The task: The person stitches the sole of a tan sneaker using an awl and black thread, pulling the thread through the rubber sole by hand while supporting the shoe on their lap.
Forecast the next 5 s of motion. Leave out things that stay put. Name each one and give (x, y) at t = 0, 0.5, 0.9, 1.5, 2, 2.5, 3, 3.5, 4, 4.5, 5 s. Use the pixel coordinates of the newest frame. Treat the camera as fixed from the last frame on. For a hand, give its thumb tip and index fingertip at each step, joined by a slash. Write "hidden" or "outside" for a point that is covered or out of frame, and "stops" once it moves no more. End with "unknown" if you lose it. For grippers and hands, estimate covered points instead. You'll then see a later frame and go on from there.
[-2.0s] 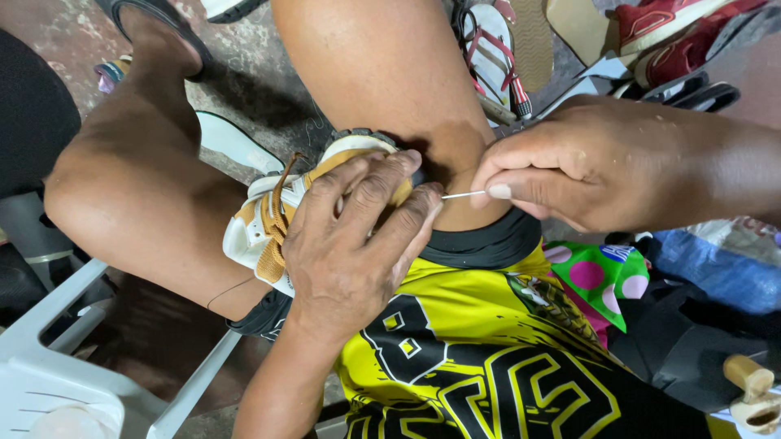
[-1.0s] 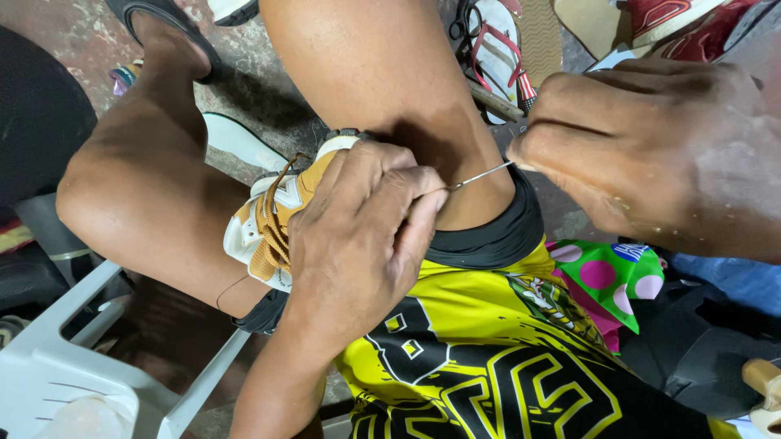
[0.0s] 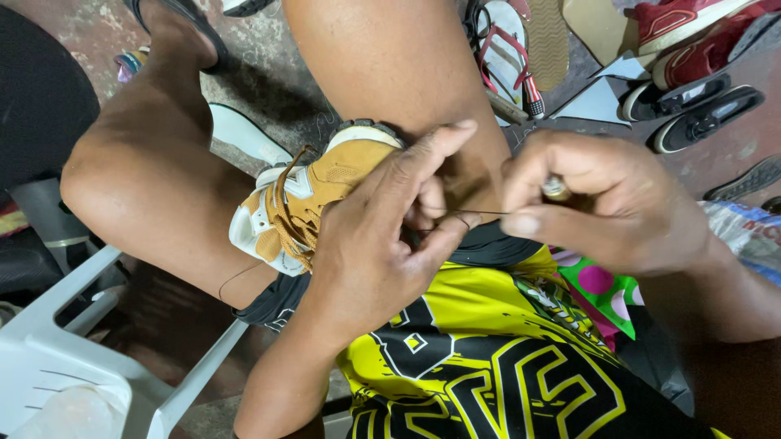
tan and white sneaker: (320, 198) (325, 196) (323, 197) (338, 201) (362, 186) (348, 196) (338, 193) (357, 178) (346, 187) (337, 196) (337, 197)
brass-handled stitching awl: (555, 188) (452, 157) (596, 142) (539, 193) (497, 160) (485, 161) (474, 163) (495, 159) (487, 178) (539, 178) (497, 167)
black thread: (478, 213) (473, 228) (459, 216) (473, 198) (477, 151) (473, 171) (225, 280) (201, 266) (198, 250) (199, 260) (454, 187)
left hand: (464, 219)/(462, 120) (486, 233)/(422, 96) (490, 236)/(413, 92) (249, 273)/(198, 242) (265, 271)/(263, 293) (228, 292)/(203, 286) (169, 302)/(153, 309) (298, 228)/(292, 225) (295, 225)/(281, 239) (285, 224)/(292, 227) (281, 226)/(287, 215)
right hand: (515, 223)/(516, 215) (471, 146)/(489, 140) (589, 135)/(577, 117) (509, 233)/(503, 152) (444, 184)/(459, 125) (433, 193)/(442, 129) (426, 190)/(434, 128) (437, 179)/(453, 117) (455, 229)/(459, 97) (544, 213)/(489, 125) (461, 184)/(468, 174)

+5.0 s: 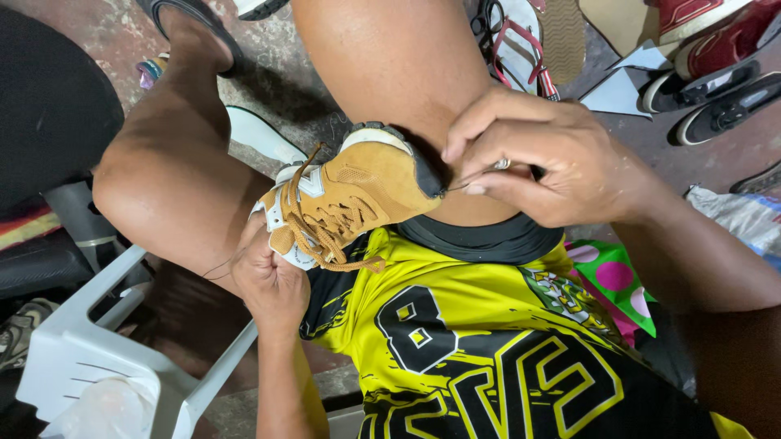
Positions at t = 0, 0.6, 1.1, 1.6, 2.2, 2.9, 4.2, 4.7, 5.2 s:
tan and white sneaker: (348, 198) (351, 196) (347, 196) (344, 192) (355, 195) (361, 192) (339, 204) (328, 200) (320, 212)
brass-handled stitching awl: (503, 165) (531, 163) (457, 200) (483, 157) (550, 89) (449, 195) (441, 186) (446, 178) (450, 181)
black thread: (461, 185) (474, 182) (227, 265) (228, 269) (463, 171) (212, 266) stops
left hand: (294, 228)/(300, 217) (316, 235)/(316, 208) (316, 232)/(308, 250) (291, 256)/(283, 272) (356, 221)/(324, 190) (414, 216)/(401, 155) (424, 202)/(411, 153) (430, 189)/(415, 154) (424, 183)/(417, 145)
right hand: (467, 182)/(474, 173) (503, 185)/(500, 164) (413, 214)/(437, 216) (445, 168)/(465, 176) (560, 130)/(524, 113) (479, 204)/(445, 184) (512, 234)/(453, 179) (518, 210)/(456, 159) (483, 191)/(452, 157)

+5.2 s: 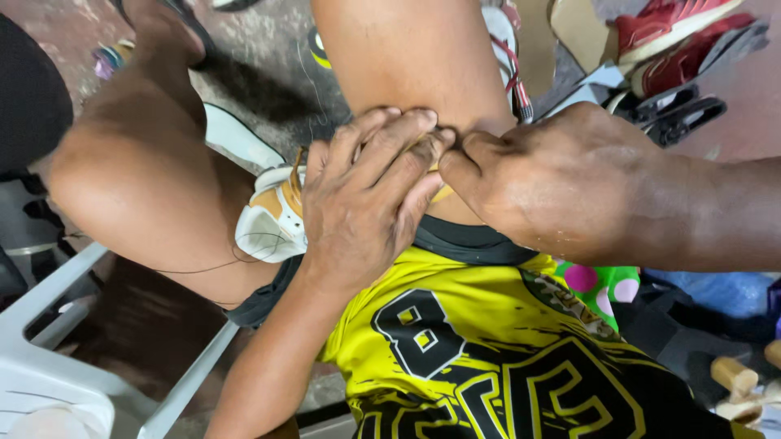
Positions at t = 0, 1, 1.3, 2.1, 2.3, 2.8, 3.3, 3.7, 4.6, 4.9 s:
tan and white sneaker: (336, 201) (360, 187) (360, 187) (387, 170) (383, 166) (362, 182) (348, 204) (358, 210) (376, 203) (365, 202)
brass-handled stitching awl: (476, 171) (514, 175) (512, 169) (593, 133) (593, 128) (565, 138) (556, 158) (491, 192) (483, 191) (451, 179)
black thread: (207, 268) (248, 261) (234, 274) (292, 253) (278, 238) (232, 281) (234, 280) (238, 278) (261, 268) (254, 275)
left hand: (447, 173)/(445, 133) (184, 295)/(185, 297) (177, 299)/(178, 282) (258, 270)/(263, 260) (239, 256)/(262, 255) (347, 256)/(354, 224) (355, 249)/(361, 213) (335, 245)/(347, 216) (360, 237)/(369, 208) (360, 221)/(371, 196)
right hand: (504, 183)/(473, 148) (373, 259)/(348, 247) (371, 248)/(368, 240) (330, 261)/(304, 233) (342, 251)/(305, 232) (352, 296)/(353, 303) (422, 308)/(387, 266) (556, 242)/(498, 194) (530, 253)/(494, 197) (525, 218)/(492, 190)

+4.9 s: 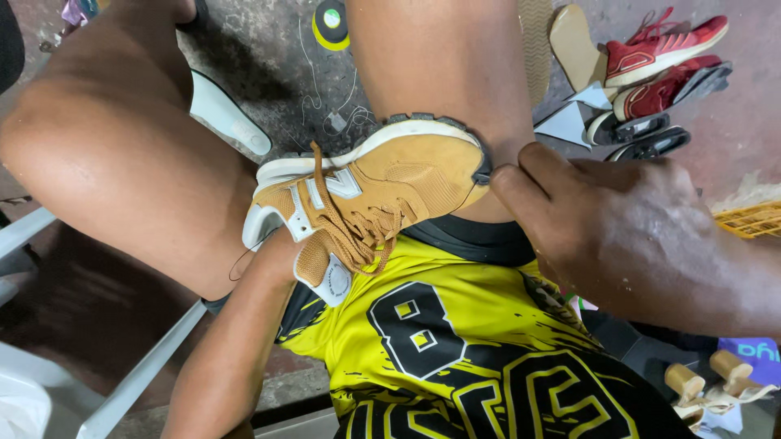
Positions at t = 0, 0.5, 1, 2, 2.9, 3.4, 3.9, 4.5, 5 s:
tan and white sneaker: (366, 195) (362, 191) (362, 192) (351, 196) (375, 191) (374, 191) (346, 193) (354, 190) (364, 194)
brass-handled stitching awl: (488, 178) (495, 183) (502, 189) (535, 177) (530, 208) (527, 226) (594, 209) (508, 198) (543, 192)
black thread: (240, 263) (238, 253) (229, 246) (243, 243) (535, 187) (496, 196) (522, 205) (529, 230) (562, 133)
left hand: (361, 214)/(372, 190) (348, 218)/(358, 198) (343, 223)/(353, 197) (322, 227)/(334, 204) (521, 251)/(520, 217) (474, 173)/(465, 167) (495, 210)/(511, 121) (529, 254)/(545, 110) (553, 239)/(543, 88)
right hand: (558, 223)/(533, 192) (518, 195)/(512, 178) (553, 209)/(537, 182) (532, 189)/(600, 168) (555, 197)/(613, 171) (485, 263)/(524, 223) (546, 224)/(550, 227) (527, 176)/(529, 151) (584, 199)/(578, 171)

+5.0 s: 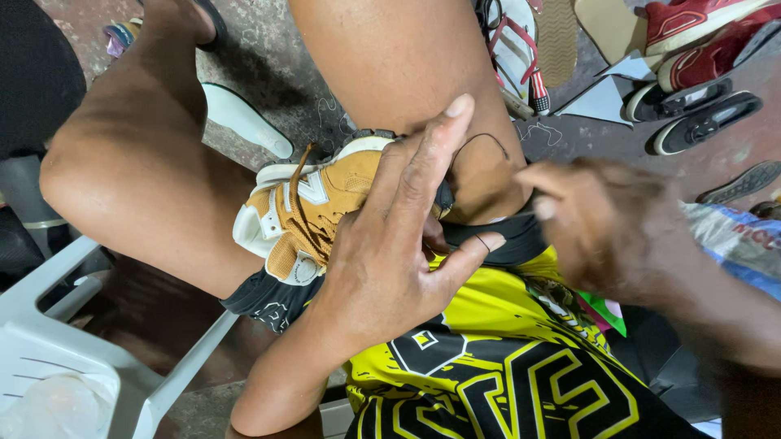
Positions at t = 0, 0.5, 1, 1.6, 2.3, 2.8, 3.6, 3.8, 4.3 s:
tan and white sneaker: (323, 207) (359, 198) (369, 182) (344, 191) (352, 192) (353, 196) (351, 203) (350, 201) (354, 195)
brass-handled stitching awl: (491, 197) (529, 189) (530, 150) hidden hidden (496, 179) (485, 189) (529, 197) (500, 179)
black thread: (482, 140) (505, 189) (502, 145) (354, 212) (213, 275) (480, 162) (466, 170) (470, 183) (219, 276)
left hand: (494, 246)/(446, 100) (271, 280)/(223, 240) (321, 251)/(305, 226) (226, 283)/(206, 333) (304, 235)/(297, 229) (268, 228)/(254, 273) (296, 237)/(276, 260) (300, 231)/(295, 244) (304, 218)/(314, 206)
right hand: (548, 200)/(537, 171) (481, 225)/(499, 143) (473, 169)/(495, 105) (444, 186)/(462, 129) (441, 186)/(465, 133) (436, 204)/(448, 144) (436, 225)/(440, 152) (499, 253)/(500, 118) (464, 221)/(474, 158)

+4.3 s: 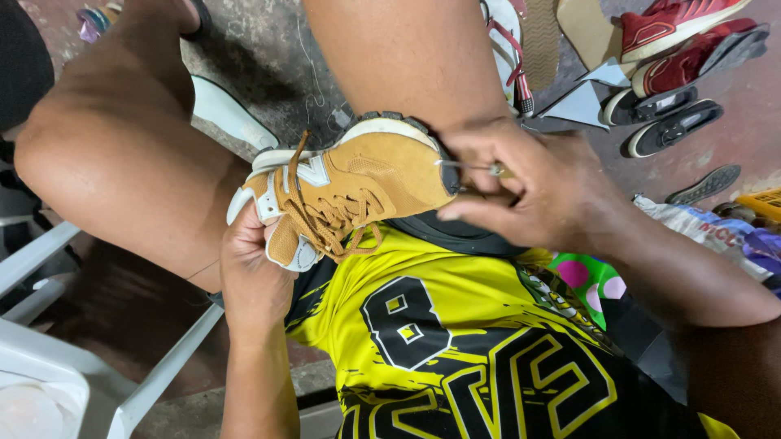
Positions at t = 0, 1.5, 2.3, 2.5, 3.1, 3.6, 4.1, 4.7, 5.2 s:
tan and white sneaker: (344, 187) (355, 190) (355, 191) (349, 193) (303, 201) (287, 211) (295, 209) (288, 209) (304, 194)
brass-handled stitching awl: (493, 168) (529, 193) (564, 109) (579, 86) (554, 101) (382, 222) (385, 227) (384, 218) (419, 175)
black thread: (203, 270) (216, 266) (223, 269) (222, 267) (200, 279) (205, 280) (206, 284) stops
left hand: (292, 209)/(302, 198) (326, 220)/(365, 171) (336, 211)/(359, 166) (322, 225)/(346, 165) (202, 232)/(270, 163) (206, 224)/(266, 165) (220, 228)/(266, 168) (227, 231)/(247, 168) (268, 223)/(263, 168)
right hand: (457, 211)/(467, 147) (488, 185)/(488, 186) (528, 124)/(521, 159) (547, 111)/(534, 154) (543, 87)/(514, 97) (424, 223)/(387, 206) (430, 231)/(394, 211) (444, 227)/(399, 207) (475, 200)/(432, 169)

